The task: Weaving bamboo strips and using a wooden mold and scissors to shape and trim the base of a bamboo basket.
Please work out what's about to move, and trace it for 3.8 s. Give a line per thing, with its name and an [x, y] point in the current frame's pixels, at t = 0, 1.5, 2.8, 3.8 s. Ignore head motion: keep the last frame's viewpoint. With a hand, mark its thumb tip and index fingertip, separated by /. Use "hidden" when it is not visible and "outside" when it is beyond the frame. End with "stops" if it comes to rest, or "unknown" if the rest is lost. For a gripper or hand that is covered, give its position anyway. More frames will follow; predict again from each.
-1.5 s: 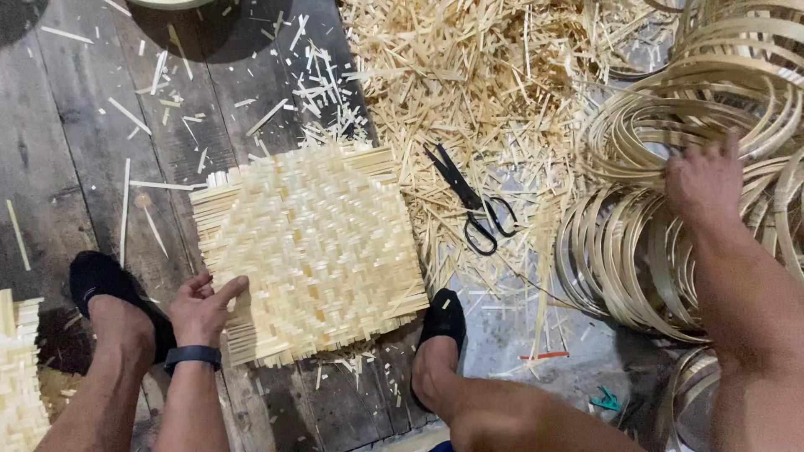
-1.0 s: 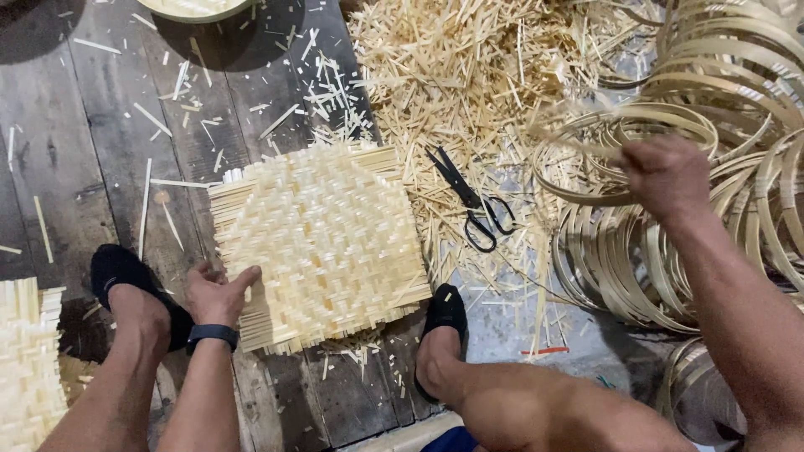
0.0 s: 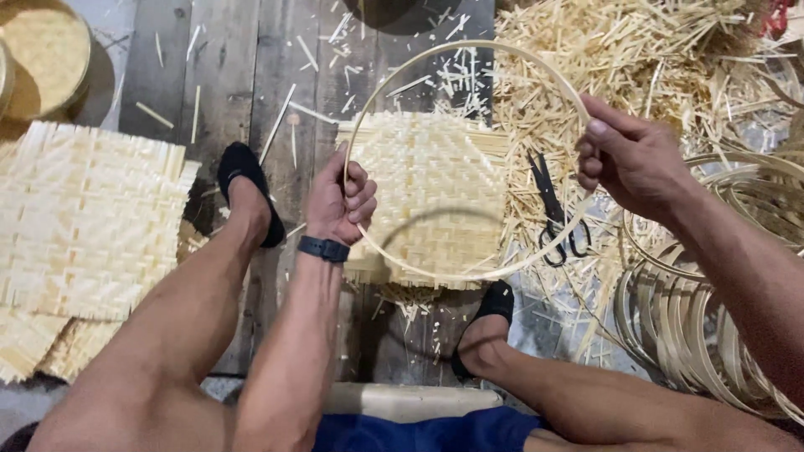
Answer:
woven bamboo mat: [425, 198] [425, 198] [422, 175] [411, 192]
bamboo hoop: [467, 159] [413, 185] [422, 183] [411, 195]
left hand: [337, 143]/[348, 169] [342, 192]/[331, 182] [377, 139]/[361, 116] [411, 118]/[410, 126]
right hand: [595, 125]/[578, 102] [481, 190]/[490, 186] [407, 222]/[422, 178] [436, 107]/[439, 120]

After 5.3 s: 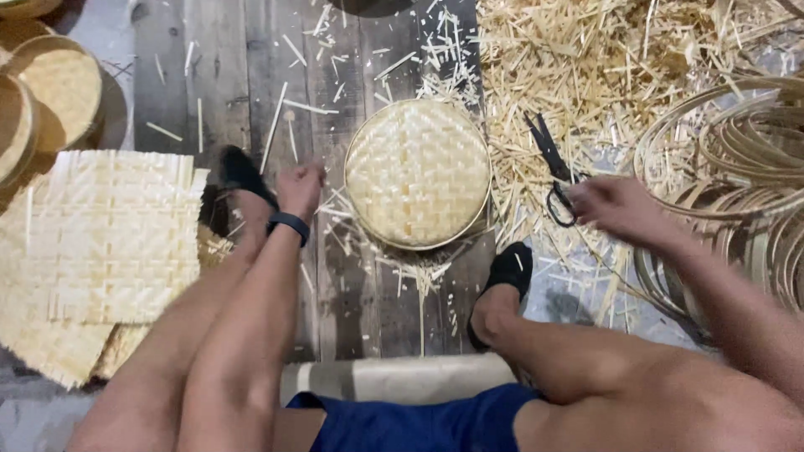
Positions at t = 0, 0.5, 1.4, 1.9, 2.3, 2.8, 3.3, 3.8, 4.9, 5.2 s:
woven bamboo mat: [417, 173] [413, 158] [429, 142] [429, 142] [429, 142] [421, 190] [420, 196] [421, 191] [420, 198] [417, 199]
bamboo hoop: [417, 175] [414, 160] [429, 142] [429, 142] [429, 142] [421, 190] [420, 196] [421, 191] [420, 198] [417, 199]
round wooden mold: hidden hidden [428, 143] [428, 143] [428, 143] [421, 191] [419, 197] [421, 191] [420, 199] [417, 199]
black scissors: [557, 167] [557, 167] [552, 155] [554, 160] [541, 175] [550, 211] [513, 202] [515, 189] [481, 164] [507, 182]
left hand: [317, 167]/[321, 183] [314, 156]/[331, 155] [334, 139]/[312, 130] [324, 106]/[299, 87] [371, 108]/[339, 77] [475, 180]/[412, 149] [473, 196]/[416, 155] [470, 219]/[432, 155] [440, 248]/[454, 178] [470, 204]/[423, 174]
right hand: [572, 190]/[575, 203] [515, 144]/[491, 150] [561, 171]/[550, 173] [554, 179]/[542, 183] [557, 211]/[578, 188] [539, 244]/[561, 248] [512, 223]/[541, 223] [529, 201]/[545, 202] [499, 189]/[526, 180] [526, 200]/[546, 199]

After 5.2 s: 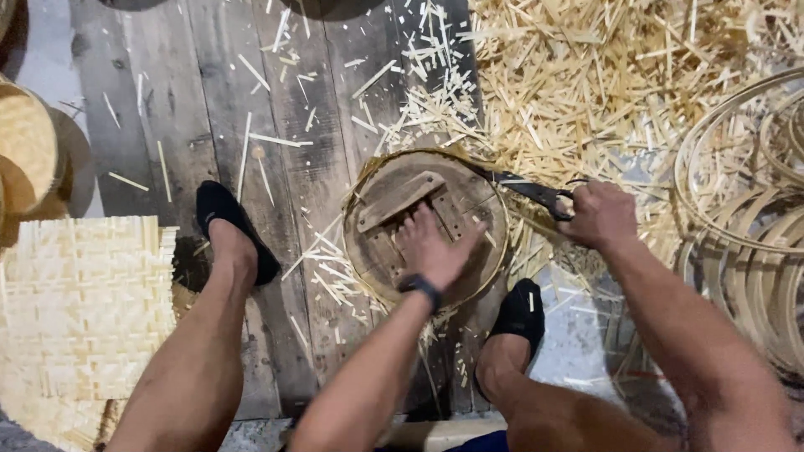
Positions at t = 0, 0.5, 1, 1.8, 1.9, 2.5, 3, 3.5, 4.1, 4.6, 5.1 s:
round wooden mold: [425, 230] [425, 231] [425, 242] [419, 243] [419, 241] [412, 240] [411, 236] [412, 231] [416, 234] stops
black scissors: [534, 192] [534, 194] [523, 196] [513, 191] [515, 194] [504, 194] [506, 194] [502, 192] [503, 182] [504, 191] [510, 193]
left hand: [485, 234]/[432, 198] [473, 274]/[441, 220] [450, 292]/[447, 231] [416, 292]/[442, 246] [443, 280]/[439, 216] [449, 275]/[448, 208] [470, 231]/[413, 204] [476, 253]/[427, 212] [468, 272]/[436, 218] [454, 296]/[442, 234] [453, 295]/[441, 236]
right hand: [557, 214]/[582, 211] [556, 214]/[584, 219] [546, 223]/[569, 208] [543, 222]/[560, 209] [547, 218]/[571, 216] [524, 220]/[561, 206] [536, 220]/[560, 209] [532, 226]/[553, 212] [517, 214]/[557, 207] [528, 222]/[555, 206] [542, 221]/[563, 220]

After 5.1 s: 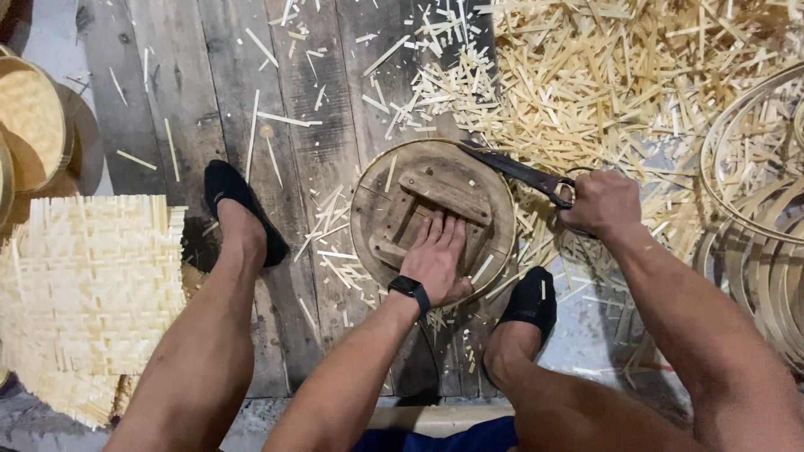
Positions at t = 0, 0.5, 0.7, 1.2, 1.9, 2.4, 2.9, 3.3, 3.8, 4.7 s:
woven bamboo mat: [432, 222] [441, 223] [445, 221] [448, 219] [458, 222] [493, 211] [488, 213] [460, 219] [445, 230] [446, 245]
bamboo hoop: [432, 222] [441, 223] [445, 221] [448, 219] [458, 222] [493, 211] [488, 213] [460, 219] [445, 230] [446, 245]
round wooden mold: [432, 222] [439, 225] [441, 225] [443, 224] [447, 227] [450, 238] [446, 235] [444, 225] [451, 220] [456, 227]
black scissors: [530, 176] [523, 170] [532, 167] [517, 151] [573, 195] [611, 191] stops
left hand: [467, 281]/[457, 220] [461, 293]/[462, 228] [457, 295]/[463, 230] [465, 293]/[468, 226] [484, 286]/[465, 234] [494, 146]/[471, 154] [450, 133]/[443, 145] [389, 169]/[383, 166] [373, 252]/[376, 249] [366, 226]/[385, 234]
right hand: [564, 206]/[587, 205] [560, 186]/[581, 190] [572, 182]/[587, 180] [559, 181]/[574, 179] [582, 225]/[596, 238] [526, 218]/[529, 218] [526, 229]/[535, 225] [517, 249]/[518, 247] [519, 243]/[526, 241] [441, 275]/[461, 226]

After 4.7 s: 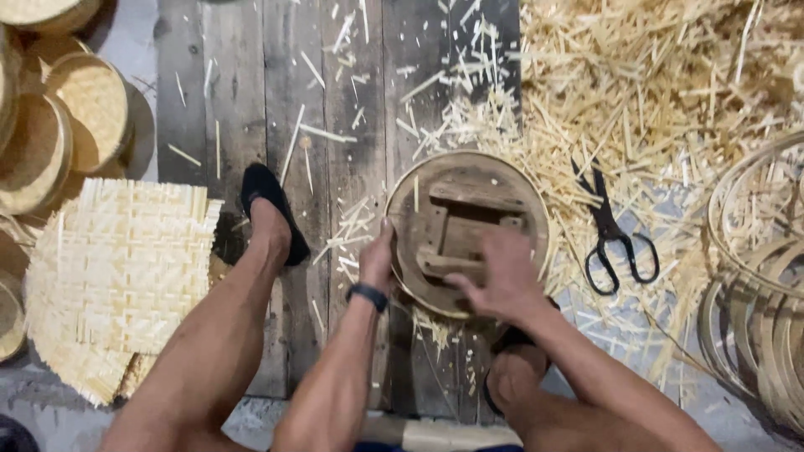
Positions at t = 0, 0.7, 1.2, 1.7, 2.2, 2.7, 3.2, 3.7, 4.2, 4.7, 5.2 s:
woven bamboo mat: [466, 235] [465, 210] [454, 209] outside outside outside hidden hidden hidden hidden hidden
bamboo hoop: [466, 235] [465, 210] [454, 209] outside outside outside hidden hidden hidden hidden hidden
round wooden mold: [467, 235] [627, 228] [609, 249] [461, 211] [456, 210] [447, 202] [447, 202] [447, 202] [447, 202] hidden hidden
woven bamboo mat: [136, 264] [136, 264] [136, 264] [136, 264] [143, 268] [88, 195] [440, 216] [440, 207] [495, 218] [438, 205] [442, 210]
left hand: [384, 221]/[398, 234] [382, 206]/[382, 213] [476, 187]/[479, 185] [386, 192]/[382, 194] [216, 297]/[164, 287] [122, 244]/[117, 240] [412, 327]/[425, 293] [376, 218]/[369, 214] [471, 284]/[475, 278] [373, 222]/[363, 217] [373, 221]/[361, 214]
right hand: [451, 273]/[475, 229] [682, 269]/[679, 246] [668, 271]/[658, 261] [522, 234]/[514, 227] [528, 243]/[520, 262] [540, 244]/[536, 251] [523, 234]/[534, 222] [508, 229]/[535, 206] [457, 262]/[456, 226] [441, 253]/[443, 214] [756, 252]/[791, 247]

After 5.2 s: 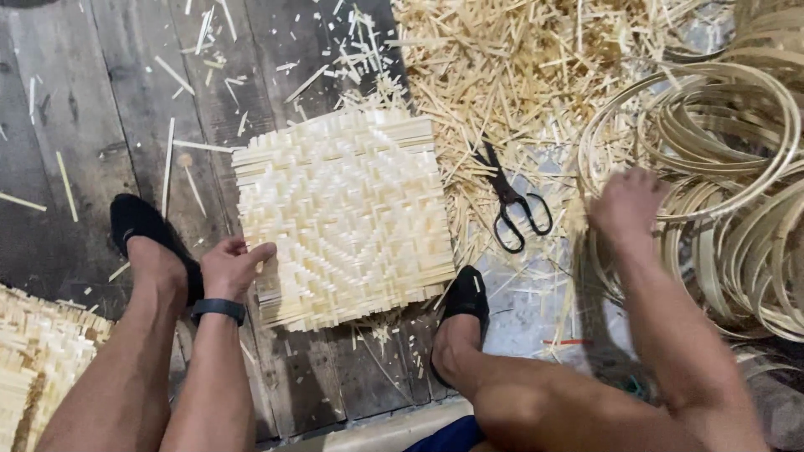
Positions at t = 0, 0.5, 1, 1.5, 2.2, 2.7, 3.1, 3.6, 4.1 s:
bamboo hoop: [688, 141] [661, 144] [698, 164] [396, 166] [332, 206] [336, 219] [346, 214] [352, 226] [350, 214]
left hand: [271, 247]/[255, 243] [243, 231]/[182, 223] [310, 191]/[251, 165] [231, 185]/[270, 185] [200, 219]/[225, 217] [256, 242]/[256, 230] [269, 241]/[261, 233] [274, 244]/[266, 238] [276, 247]/[269, 239]
right hand: [592, 202]/[611, 193] [610, 204]/[612, 199] [687, 139]/[672, 145] [535, 136]/[532, 73] [431, 151]/[432, 134] [418, 189]/[414, 170] [424, 185]/[428, 181] [427, 188]/[432, 181] [432, 191]/[435, 184]

